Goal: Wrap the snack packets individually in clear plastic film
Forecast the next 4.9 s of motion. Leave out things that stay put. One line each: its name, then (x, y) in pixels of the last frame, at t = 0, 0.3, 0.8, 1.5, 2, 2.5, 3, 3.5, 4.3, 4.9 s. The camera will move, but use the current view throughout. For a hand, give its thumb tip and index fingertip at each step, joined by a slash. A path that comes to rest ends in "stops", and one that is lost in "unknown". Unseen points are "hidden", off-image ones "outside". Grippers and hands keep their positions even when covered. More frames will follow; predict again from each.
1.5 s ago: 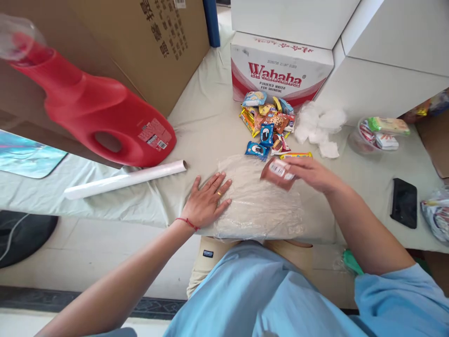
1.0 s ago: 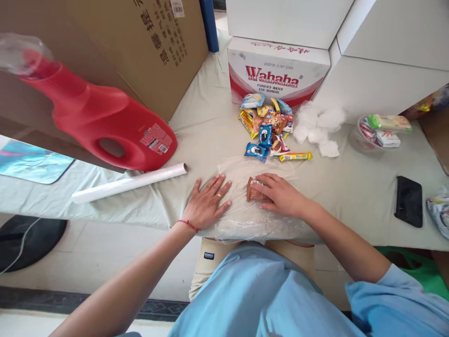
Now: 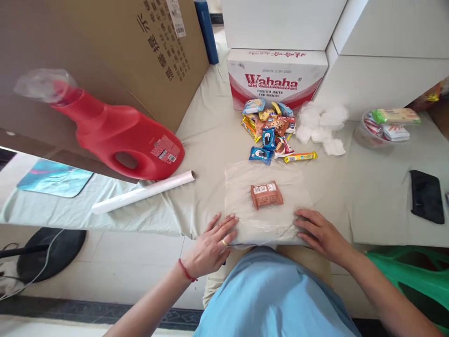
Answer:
brown snack packet: (267, 195) (267, 195) (267, 195) (267, 195) (265, 197) (260, 197) (258, 194) (261, 194) (255, 194) (254, 196)
clear plastic film sheet: (267, 202) (267, 199) (263, 192) (267, 194) (263, 194) (256, 197) (254, 192) (256, 190) (255, 191) (255, 194)
left hand: (226, 243)/(237, 237) (226, 226)/(232, 225) (206, 193)/(208, 187) (242, 196)/(243, 195) (240, 187)/(232, 172) (226, 190)/(225, 192) (209, 196)/(206, 189) (255, 205)/(263, 196) (252, 206)/(261, 202) (232, 197)/(228, 194)
right hand: (301, 233)/(293, 227) (304, 225)/(297, 227) (290, 177)/(287, 177) (263, 171)/(260, 170) (262, 181)/(255, 178) (265, 192)/(264, 192) (264, 185)/(264, 188) (273, 183)/(274, 186) (263, 198)/(251, 195) (256, 202)/(245, 198)

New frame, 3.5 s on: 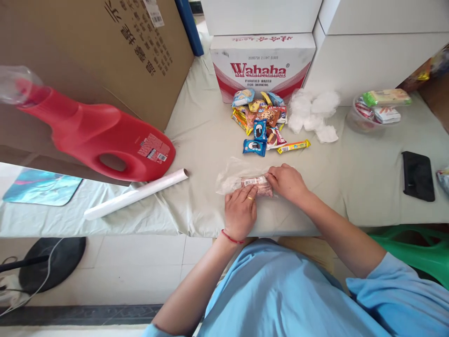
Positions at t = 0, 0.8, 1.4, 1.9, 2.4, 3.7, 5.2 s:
brown snack packet: (257, 186) (251, 186) (250, 189) (251, 190) (250, 190) (245, 186) (341, 164)
clear plastic film sheet: (251, 183) (251, 184) (250, 187) (251, 189) (250, 189) (245, 186) (341, 164)
left hand: (252, 198)/(258, 188) (248, 199)/(257, 194) (227, 192)/(224, 189) (195, 187)/(200, 184) (221, 199)/(219, 198) (258, 201)/(259, 187) (230, 197)/(227, 193)
right hand: (268, 174)/(269, 178) (258, 190)/(247, 188) (252, 195)/(241, 192) (257, 199)/(239, 197) (254, 199)/(241, 201) (249, 177)/(249, 179) (356, 158)/(355, 156)

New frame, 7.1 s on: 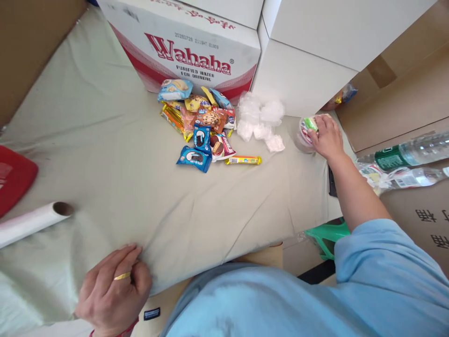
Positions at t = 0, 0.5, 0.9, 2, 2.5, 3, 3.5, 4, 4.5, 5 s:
clear plastic film sheet: (262, 131) (262, 131) (263, 130) (223, 229) (209, 232) (226, 228) (226, 233) (237, 231) (220, 221) (213, 219)
left hand: (135, 258)/(144, 247) (136, 259)/(144, 249) (135, 261)/(143, 252) (197, 229)/(191, 231) (180, 232)/(187, 223) (194, 237)/(185, 233) (205, 238)/(199, 236) (230, 260)/(235, 242) (160, 248)/(151, 245) (161, 251)/(150, 247)
right hand: (310, 129)/(315, 117) (298, 137)/(291, 134) (269, 133)/(264, 131) (245, 217)/(251, 220) (222, 234)/(221, 235) (236, 238)/(239, 236) (241, 239)/(244, 236) (253, 248)/(251, 244) (263, 216)/(266, 212) (254, 185)/(257, 180)

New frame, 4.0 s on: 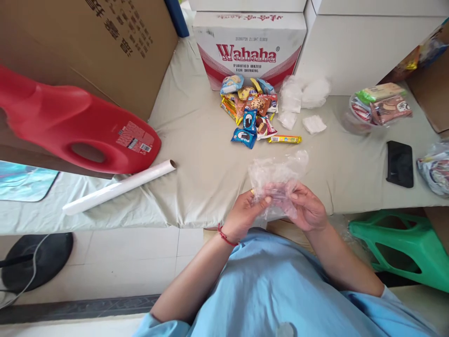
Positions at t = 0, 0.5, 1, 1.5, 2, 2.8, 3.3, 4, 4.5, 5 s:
red and white snack packet: (266, 128) (266, 128) (266, 128) (266, 128) (266, 128) (266, 128) (266, 128) (273, 126) (251, 175) (257, 172)
clear plastic film sheet: (277, 183) (263, 178) (256, 183) (254, 170) (245, 179) (242, 189) (256, 184) (251, 186) stops
left hand: (272, 198)/(275, 195) (224, 187)/(217, 188) (222, 195)/(214, 193) (204, 162)/(195, 159) (250, 183)/(244, 184) (199, 190)/(192, 192) (234, 182)/(232, 168) (234, 182)/(230, 166) unknown
right hand: (291, 194)/(289, 195) (301, 178)/(303, 180) (293, 157)/(295, 155) (292, 164)/(292, 165) (257, 207)/(252, 207) (277, 174)/(277, 176) (290, 173)/(289, 174) (272, 131)/(276, 125) (267, 188)/(264, 193) (262, 181)/(254, 166)

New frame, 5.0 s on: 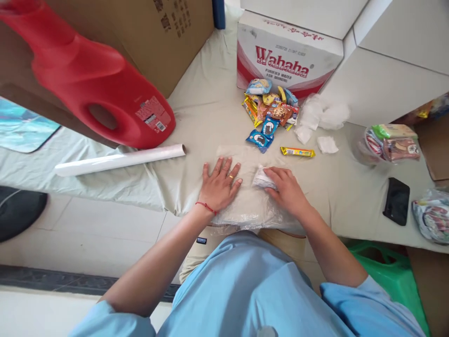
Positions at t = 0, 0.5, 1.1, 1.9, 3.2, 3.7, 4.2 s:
clear plastic film sheet: (254, 190) (254, 190) (254, 190) (254, 189) (254, 176) (256, 173) (257, 174)
left hand: (241, 181)/(240, 165) (240, 180)/(240, 164) (237, 177)/(236, 161) (211, 190)/(224, 183) (219, 179)/(224, 182) (211, 163)/(206, 155) (245, 183)/(261, 178)
right hand: (268, 188)/(263, 171) (267, 183)/(259, 164) (261, 187)/(249, 171) (283, 223)/(275, 220) (278, 164)/(280, 168) (288, 154)/(286, 156) (263, 154)/(263, 153)

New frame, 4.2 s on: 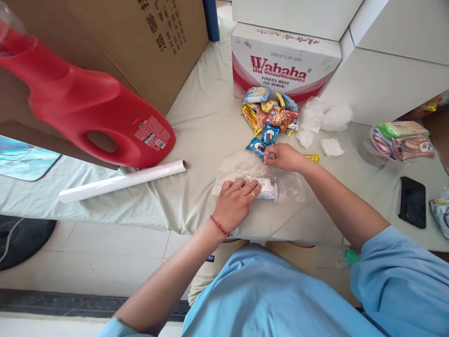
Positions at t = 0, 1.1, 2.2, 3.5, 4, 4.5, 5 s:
red and white snack packet: (265, 189) (250, 191) (262, 186) (367, 173) (371, 173) stops
clear plastic film sheet: (261, 183) (255, 191) (267, 188) (367, 173) (371, 173) stops
clear plastic film sheet: (331, 147) (331, 147) (331, 147) (331, 147) (328, 144) (303, 203) (283, 210)
left hand: (249, 195)/(265, 188) (236, 189)/(233, 187) (265, 200)/(270, 193) (223, 210)/(230, 206) (223, 211)/(230, 207) (283, 215)/(280, 215) (274, 209)/(263, 213)
right hand: (265, 162)/(265, 160) (266, 200)/(251, 200) (279, 182)/(281, 184) (374, 169)/(376, 171) (327, 147)/(329, 146) (307, 209)/(305, 209) (295, 210)/(293, 211)

